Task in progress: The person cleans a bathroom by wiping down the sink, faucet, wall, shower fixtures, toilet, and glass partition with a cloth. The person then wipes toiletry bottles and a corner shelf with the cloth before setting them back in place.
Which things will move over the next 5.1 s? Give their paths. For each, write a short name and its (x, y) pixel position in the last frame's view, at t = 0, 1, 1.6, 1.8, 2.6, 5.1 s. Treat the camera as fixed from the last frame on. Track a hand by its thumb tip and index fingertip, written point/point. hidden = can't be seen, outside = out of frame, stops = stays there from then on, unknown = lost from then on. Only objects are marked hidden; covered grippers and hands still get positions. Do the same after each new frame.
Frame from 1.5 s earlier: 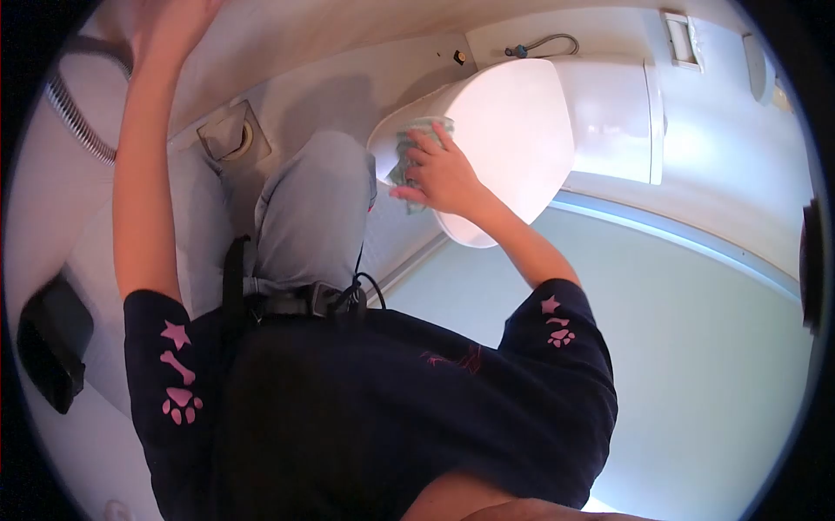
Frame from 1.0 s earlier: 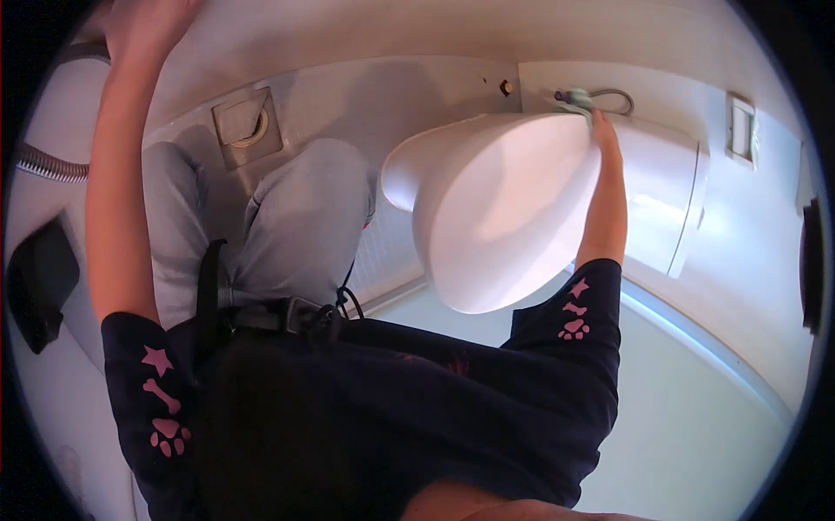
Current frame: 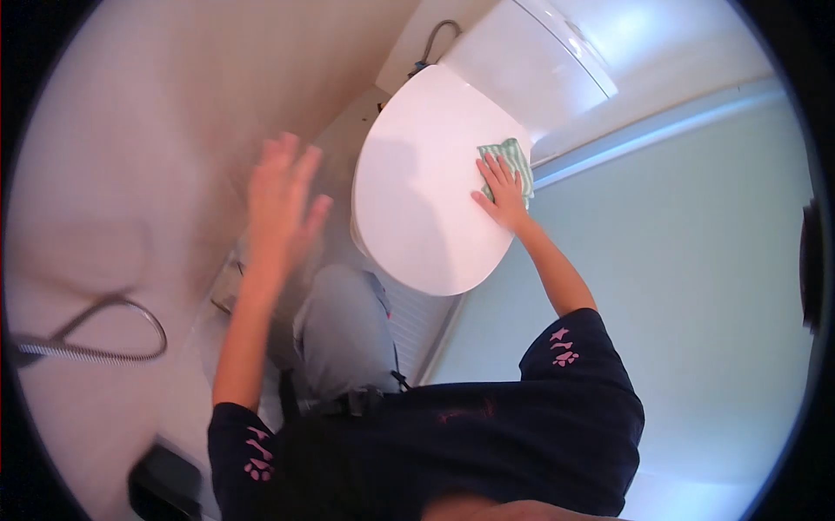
green and white striped cloth: (509, 167) (482, 162) (463, 246) (507, 308) hidden hidden
left hand: (321, 199)/(310, 153) (387, 196)/(384, 169) (381, 193)/(382, 166) (384, 197)/(384, 192) unknown
right hand: (478, 193)/(485, 162) (477, 154)/(483, 157) (471, 246)/(474, 241) (527, 310)/(516, 291) unknown

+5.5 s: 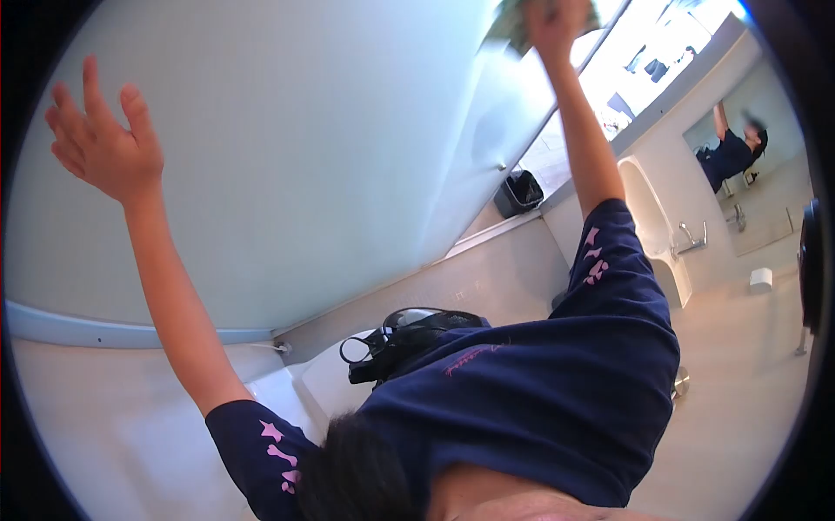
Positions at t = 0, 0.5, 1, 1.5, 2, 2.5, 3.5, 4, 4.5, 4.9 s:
green and white striped cloth: (535, 23) (399, 185) (437, 87) hidden (223, 208) hidden (224, 296) (65, 195) (292, 353) (272, 416)
left hand: (134, 79)/(103, 51) (129, 78)/(95, 51) (233, 152)/(159, 113) unknown
right hand: (514, 13)/outside (399, 189)/(382, 180) (470, 97)/(451, 69) (448, 96)/(473, 66) (435, 100)/(469, 64) (409, 113)/(465, 70) (411, 116)/(467, 72) (413, 122)/(467, 74) (381, 173)/(395, 127) (248, 397)/(242, 405)

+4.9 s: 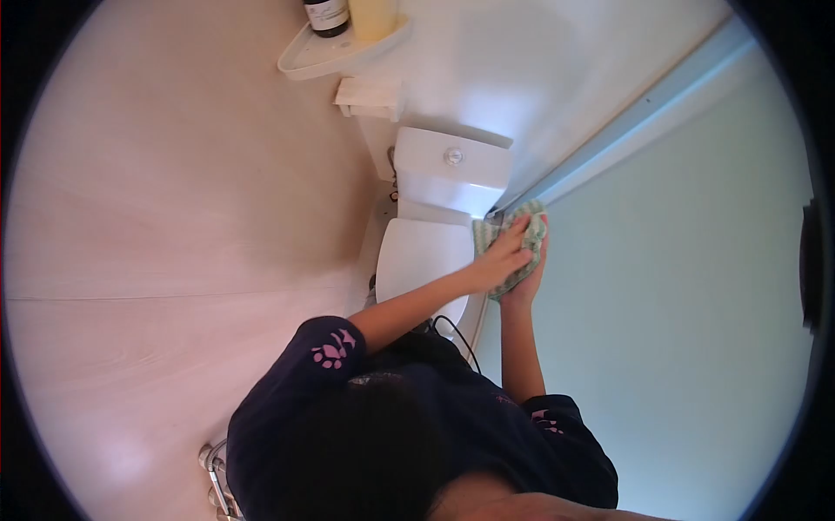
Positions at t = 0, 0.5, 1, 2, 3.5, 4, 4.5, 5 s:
green and white striped cloth: (511, 247) (494, 267) (456, 319) (441, 311) (479, 385) (481, 392) (465, 431) (474, 337)
left hand: (528, 254)/(532, 226) (402, 285)/(415, 290) (408, 311)/(415, 309) (391, 320)/(402, 316) (390, 322)/(394, 320) (399, 326)/(402, 321) (400, 322)/(409, 318) (399, 321)/(408, 318)
right hand: (547, 247)/(536, 223) (520, 253)/(506, 235) (416, 306)/(415, 316) (424, 320)/(428, 318) (446, 376)/(457, 362) (445, 383)/(449, 381) (460, 411)/(458, 390) (441, 369)/(425, 347)

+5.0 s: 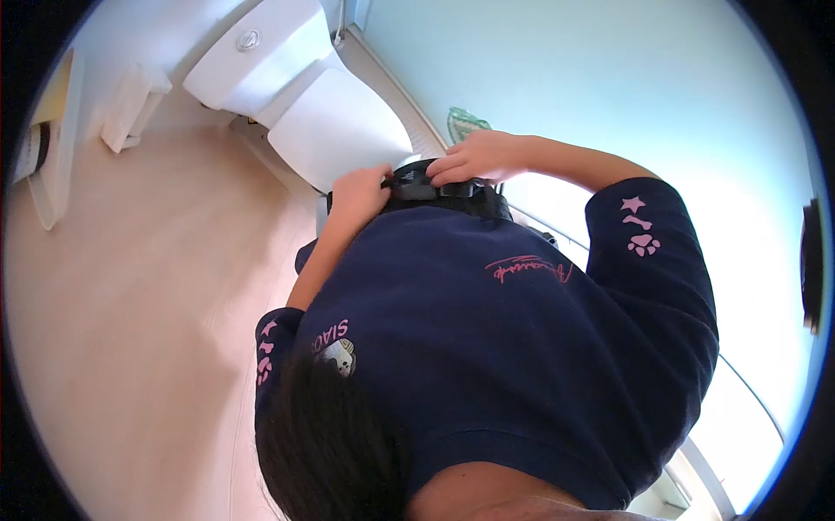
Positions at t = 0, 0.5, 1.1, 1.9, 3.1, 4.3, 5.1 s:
green and white striped cloth: (466, 125) (499, 134) (514, 172) (195, 127) hidden (350, 477) (414, 158)
yellow pump bottle: hidden hidden hidden hidden (197, 132) (118, 116) (204, 130)
left hand: (386, 191)/(388, 178) (408, 177)/(416, 165) (429, 196)/(444, 179) (215, 135)/(159, 129) unknown
right hand: (472, 183)/(439, 183) (498, 189)/(463, 180) (504, 168)/(474, 154) (173, 108)/(163, 116) unknown

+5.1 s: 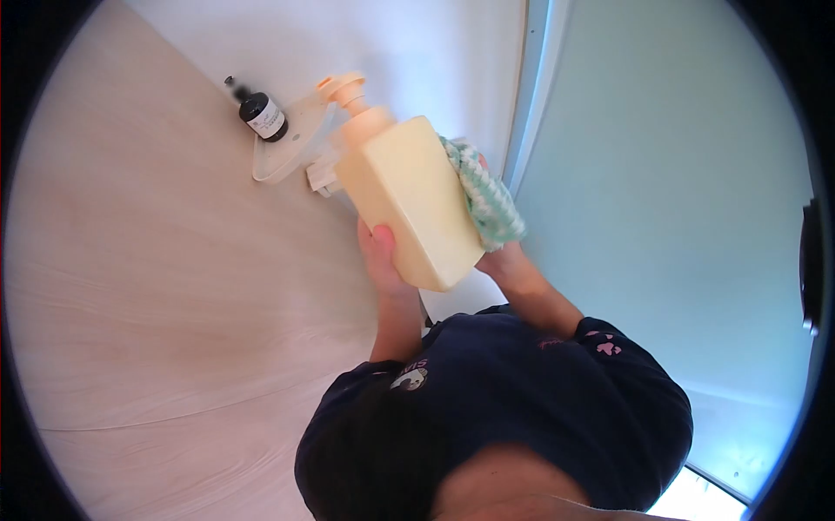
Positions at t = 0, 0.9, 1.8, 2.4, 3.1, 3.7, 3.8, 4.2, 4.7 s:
green and white striped cloth: (483, 195) (426, 199) (402, 226) (454, 193) (500, 170) (521, 130) (501, 174) (436, 204) (449, 217)
yellow pump bottle: (410, 198) (370, 206) (379, 174) (388, 204) (461, 216) (476, 265) (463, 275) (398, 189) (357, 163)
left hand: (366, 233)/(380, 178) (342, 248)/(380, 184) (352, 236)/(354, 180) (359, 235)/(339, 183) (460, 242)/(409, 192) (430, 245)/(454, 217) (408, 250)/(453, 230) (362, 204)/(389, 176) (387, 185)/(345, 164)
right hand: (450, 191)/(443, 156) (448, 204)/(419, 161) (423, 254)/(387, 223) (443, 190)/(420, 168) (474, 126)/(436, 125) (527, 120)/(488, 108) (504, 146)/(474, 124) (438, 244)/(437, 205) (419, 182)/(417, 164)

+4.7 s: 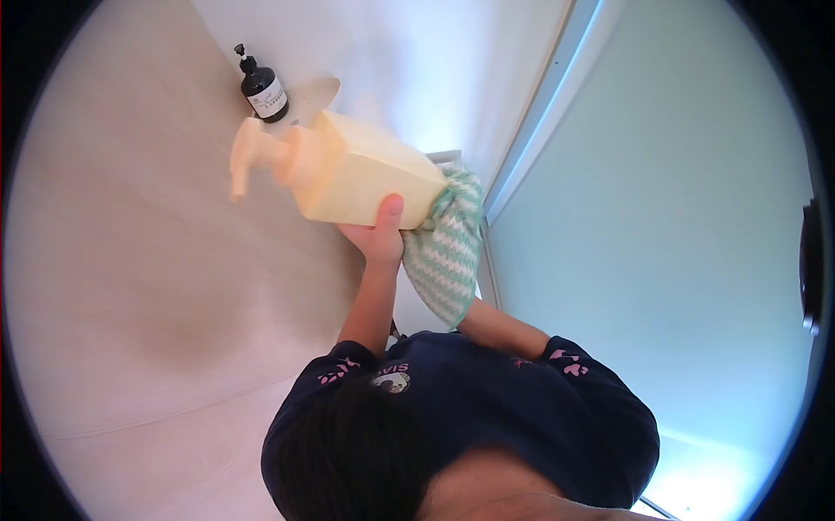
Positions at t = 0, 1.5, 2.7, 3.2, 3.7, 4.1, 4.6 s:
green and white striped cloth: (446, 245) (564, 275) (433, 218) (415, 182) (428, 227) (422, 227) (482, 233)
yellow pump bottle: (363, 172) (454, 168) (437, 163) stops
left hand: (390, 201)/(347, 168) (452, 178)/(437, 157) (385, 192)/(429, 187) (414, 207)/(410, 175) (393, 189)/(401, 173) (311, 160)/(281, 120) (285, 86)/(242, 89)
right hand: (423, 202)/(424, 182) (574, 257)/(570, 245) (440, 186)/(447, 187) (480, 197)/(478, 193) (461, 183)/(435, 181) (411, 224)/(404, 197) (481, 224)/(477, 200)

